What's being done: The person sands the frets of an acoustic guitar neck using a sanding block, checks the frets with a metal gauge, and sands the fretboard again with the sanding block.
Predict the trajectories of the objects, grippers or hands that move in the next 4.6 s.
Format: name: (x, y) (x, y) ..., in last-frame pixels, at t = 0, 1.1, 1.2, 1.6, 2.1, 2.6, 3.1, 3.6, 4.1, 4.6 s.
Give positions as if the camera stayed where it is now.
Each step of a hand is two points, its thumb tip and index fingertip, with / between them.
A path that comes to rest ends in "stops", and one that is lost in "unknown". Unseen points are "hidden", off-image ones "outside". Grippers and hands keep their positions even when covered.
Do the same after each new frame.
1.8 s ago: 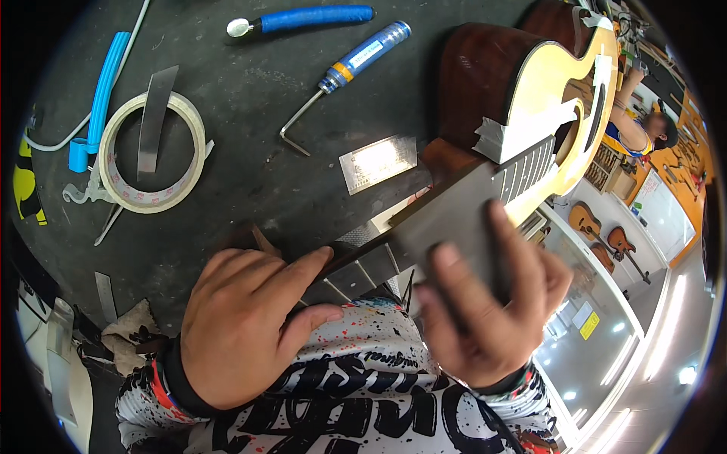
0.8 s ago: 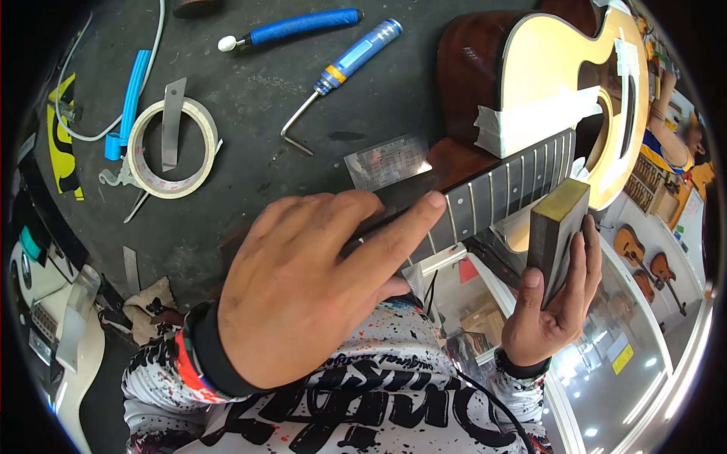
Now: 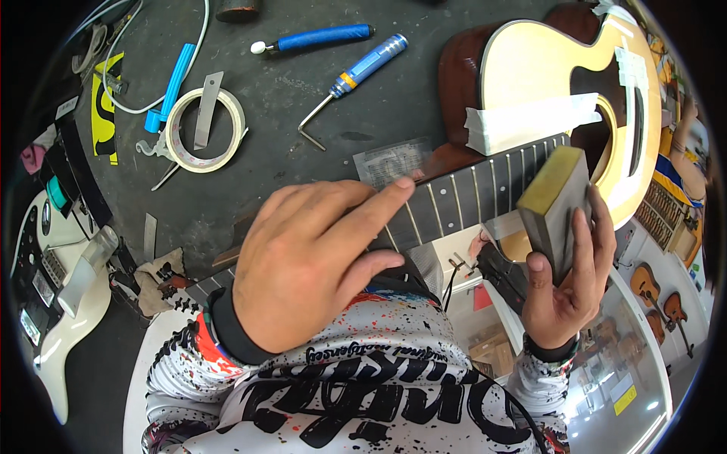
grey sanding block: (554, 210) (435, 217) (480, 202) (424, 232) (461, 208) (585, 181) (613, 205) (638, 203) (584, 166) (551, 167)
left hand: (383, 264)/(398, 181) (299, 269)/(234, 208) (298, 272)/(235, 212) (299, 271)/(252, 222) (296, 270)/(252, 226) (297, 272)/(255, 228) (305, 278)/(256, 221) (503, 225)/(472, 135) (301, 249)/(245, 215) (288, 261)/(226, 236)
right hand: (523, 251)/(568, 202) (469, 287)/(433, 206) (501, 269)/(471, 190) (472, 284)/(438, 202) (480, 280)/(444, 197) (608, 256)/(596, 155) (629, 279)/(627, 182) (651, 254)/(640, 177) (586, 202)/(588, 140) (566, 205)/(550, 142)

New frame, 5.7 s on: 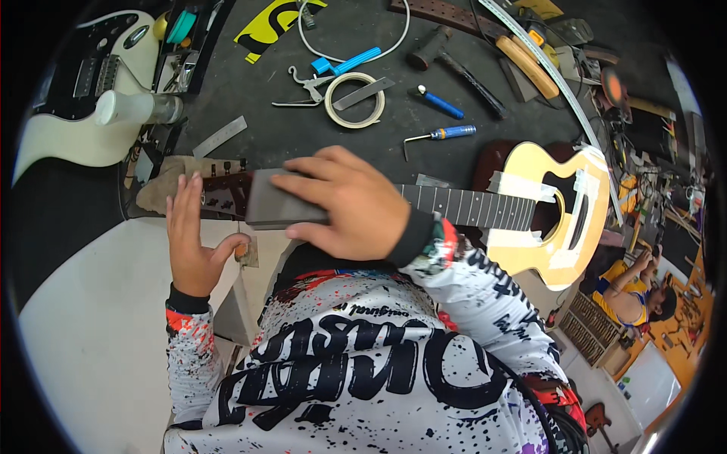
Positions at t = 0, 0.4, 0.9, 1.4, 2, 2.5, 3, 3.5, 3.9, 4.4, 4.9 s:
grey sanding block: (289, 199) (530, 213) (504, 216) (476, 200) (449, 194) (423, 195) (423, 189) (467, 262) (433, 344) (474, 342) (538, 265)
left hand: (246, 233)/(203, 172) (300, 231)/(274, 158) (360, 206)/(344, 140) (306, 149)/(275, 111) (305, 146)/(277, 108) (282, 143)/(263, 113) (184, 147)/(222, 113) (272, 162)/(273, 107) (428, 208)/(464, 163) (439, 197)/(477, 148) (301, 194)/(316, 131)
right hand: (298, 230)/(280, 174) (526, 244)/(537, 191) (508, 245)/(509, 198) (479, 227)/(472, 180) (448, 226)/(441, 178) (434, 226)/(423, 178) (418, 220)/(406, 171) (450, 288)/(487, 242) (444, 360)/(450, 333) (468, 353)/(492, 335) (524, 271)/(566, 270)

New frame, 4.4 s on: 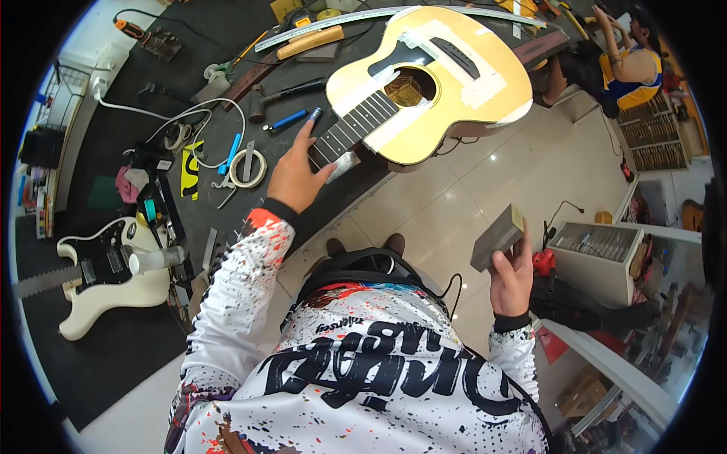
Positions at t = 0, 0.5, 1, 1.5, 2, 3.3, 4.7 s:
grey sanding block: (498, 237) (438, 116) (424, 102) (450, 152) (405, 113) (272, 218) (315, 185)
left hand: (330, 164)/(307, 118) (259, 238)/(230, 199) (246, 254)/(217, 223) (253, 254)/(236, 227) (247, 270)/(233, 242) (251, 262)/(236, 225) (244, 262)/(231, 225)
right hand: (494, 251)/(517, 217) (428, 133)/(471, 90) (413, 126)/(439, 76) (443, 156)/(471, 126) (392, 144)/(411, 89) (269, 240)/(269, 198) (287, 211)/(302, 175)

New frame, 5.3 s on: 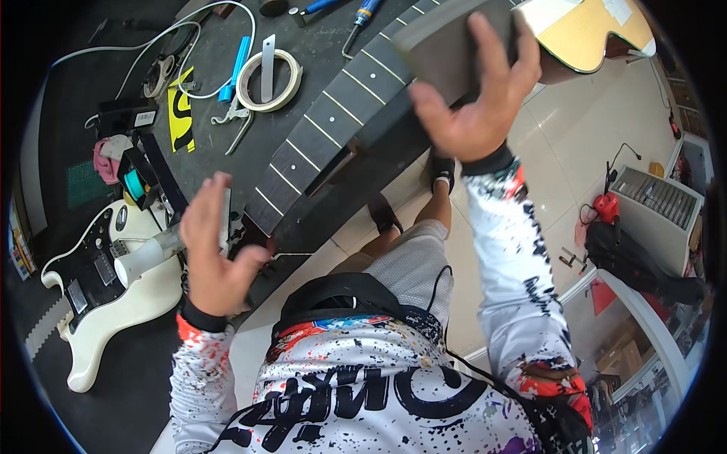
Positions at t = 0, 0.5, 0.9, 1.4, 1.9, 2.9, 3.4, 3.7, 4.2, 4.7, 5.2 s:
grey sanding block: (457, 48) (414, 72) (303, 188) (349, 141) (378, 117) (384, 115) (400, 92) (299, 203) (298, 204) (294, 203) (308, 179)
left hand: (269, 240)/(222, 172) (211, 119)/(189, 99) (231, 131)/(200, 107) (235, 126)/(204, 103) (234, 122)/(205, 105) (235, 119)/(208, 98) unknown
right hand: (390, 100)/(445, 28) (363, 131)/(416, 53) (296, 224)/(292, 177) (318, 187)/(345, 121) (347, 148)/(395, 81) (355, 148)/(398, 81) (369, 121)/(420, 54) (293, 233)/(302, 175) (299, 235)/(296, 184) (288, 239)/(291, 184) (299, 216)/(309, 157)

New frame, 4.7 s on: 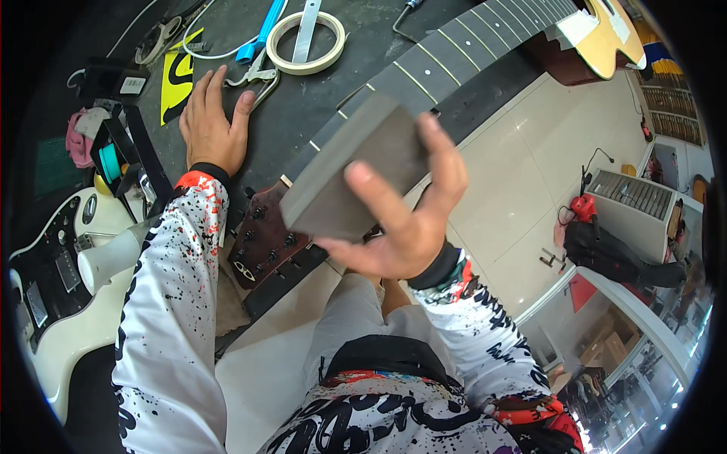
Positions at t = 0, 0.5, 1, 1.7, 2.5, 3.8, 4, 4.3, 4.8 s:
grey sanding block: (354, 167) (380, 137) (494, 61) (370, 148) (524, 42) (393, 145) (523, 45) (395, 139) (408, 123)
left hand: (248, 90)/(219, 63) (242, 91)/(215, 65) (240, 93)/(215, 67) (236, 99)/(212, 73) unknown
right hand: (327, 221)/(373, 134) (348, 189)/(404, 103) (439, 101)/(510, 38) (349, 202)/(382, 122) (471, 73)/(538, 29) (361, 191)/(409, 116) (460, 78)/(529, 28) (359, 184)/(412, 105) (367, 172)/(436, 90)

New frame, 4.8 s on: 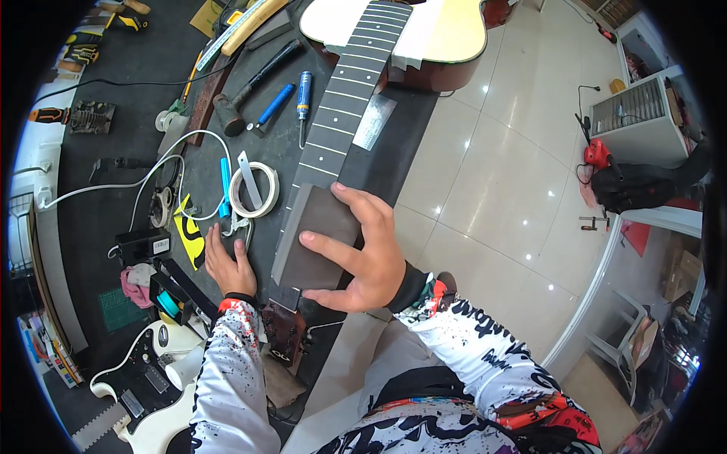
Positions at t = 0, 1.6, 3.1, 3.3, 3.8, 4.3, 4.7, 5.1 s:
grey sanding block: (314, 238) outside (338, 105) (337, 104) (326, 125) (334, 114) (343, 92) (362, 58)
right hand: (313, 275)/(308, 216) (393, 28)/outside (373, 152)/(353, 78) (371, 157)/(349, 85) (363, 173)/(342, 101) (363, 166)/(350, 86) (367, 153)/(355, 75) (366, 123)/(364, 48)

